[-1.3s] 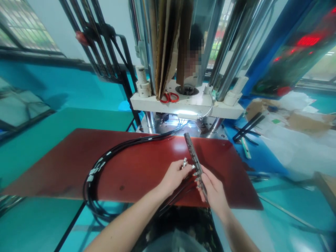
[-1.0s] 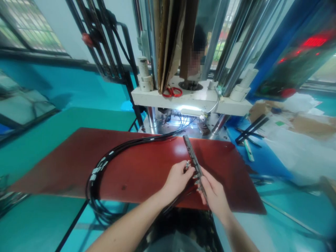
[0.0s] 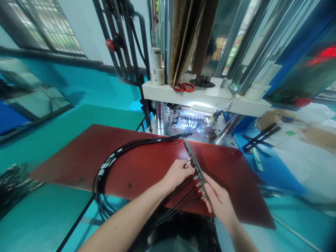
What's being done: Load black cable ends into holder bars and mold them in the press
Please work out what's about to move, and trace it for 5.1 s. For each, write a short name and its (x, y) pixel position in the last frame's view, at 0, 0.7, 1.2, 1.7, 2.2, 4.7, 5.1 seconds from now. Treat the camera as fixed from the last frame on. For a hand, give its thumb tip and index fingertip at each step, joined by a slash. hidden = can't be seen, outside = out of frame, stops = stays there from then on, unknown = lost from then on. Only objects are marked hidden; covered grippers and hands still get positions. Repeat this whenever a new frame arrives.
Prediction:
metal holder bar: (191, 119) (191, 119) (191, 119) (191, 119) (191, 119) (197, 116) (213, 134)
bunch of black cables: (163, 140) (163, 140) (163, 140) (163, 140) (163, 140) (193, 142) (210, 169)
left hand: (197, 169)/(189, 174) (193, 163)/(186, 168) (192, 162)/(186, 167) (185, 155)/(181, 162) (187, 159)/(184, 164) (198, 153)/(197, 151) (218, 164)/(217, 175)
right hand: (206, 183)/(200, 173) (207, 183)/(202, 173) (204, 183)/(199, 173) (205, 182)/(200, 173) (203, 182)/(198, 173) (213, 112)/(210, 114) (231, 133)/(228, 136)

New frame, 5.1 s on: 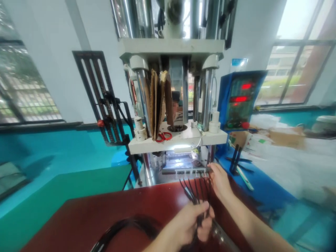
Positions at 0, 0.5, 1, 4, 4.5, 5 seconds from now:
metal holder bar: (194, 172) (220, 185) (228, 192) (212, 189) stops
bunch of black cables: hidden (190, 219) (190, 219) (182, 173) (183, 174) (186, 178)
bunch of black cables: (200, 209) (220, 239) (224, 246) hidden hidden hidden
left hand: (208, 200)/(212, 213) (234, 250)/outside (214, 208)/(238, 240) (187, 173)/(191, 177) (189, 173)/(192, 177) (174, 169)/(176, 159)
right hand: (209, 164)/(209, 166) (243, 184)/(243, 186) (248, 201)/(245, 200) unknown

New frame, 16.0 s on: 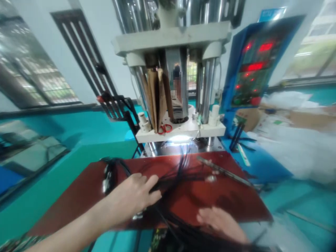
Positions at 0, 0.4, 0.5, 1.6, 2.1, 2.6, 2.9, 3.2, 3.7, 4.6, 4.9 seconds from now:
metal holder bar: (227, 173) (227, 173) (227, 173) (218, 168) (225, 172) (224, 169) (221, 167) (219, 168) (216, 167) stops
bunch of black cables: (160, 184) (175, 183) stops
bunch of black cables: (181, 228) (181, 228) (200, 205) (197, 178) (201, 182) (205, 182) (205, 181) (203, 180) (202, 180) (201, 179) (199, 177)
left hand: (146, 194)/(153, 196) (167, 220)/(175, 204) (190, 230)/(196, 208) (218, 179)/(214, 180) (219, 188)/(214, 185) (225, 190)/(221, 190) (225, 192)/(222, 192) (224, 191)/(221, 191) (223, 191)/(221, 191) (221, 183)/(219, 186) (220, 183)/(219, 185)

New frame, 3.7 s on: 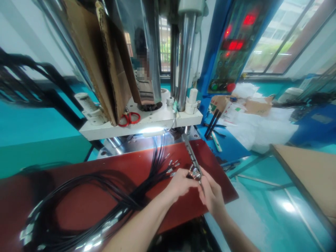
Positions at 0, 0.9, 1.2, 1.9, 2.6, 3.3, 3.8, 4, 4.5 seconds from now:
bunch of black cables: (178, 186) (178, 186) (175, 185) (176, 187) (175, 189) (173, 188) stops
left hand: (200, 184)/(198, 184) (198, 177)/(195, 179) (198, 177)/(196, 179) (194, 170)/(193, 174) (197, 173)/(192, 173) (189, 164)/(189, 172) (187, 165)/(186, 174) (181, 159)/(178, 165) (183, 165)/(180, 167)

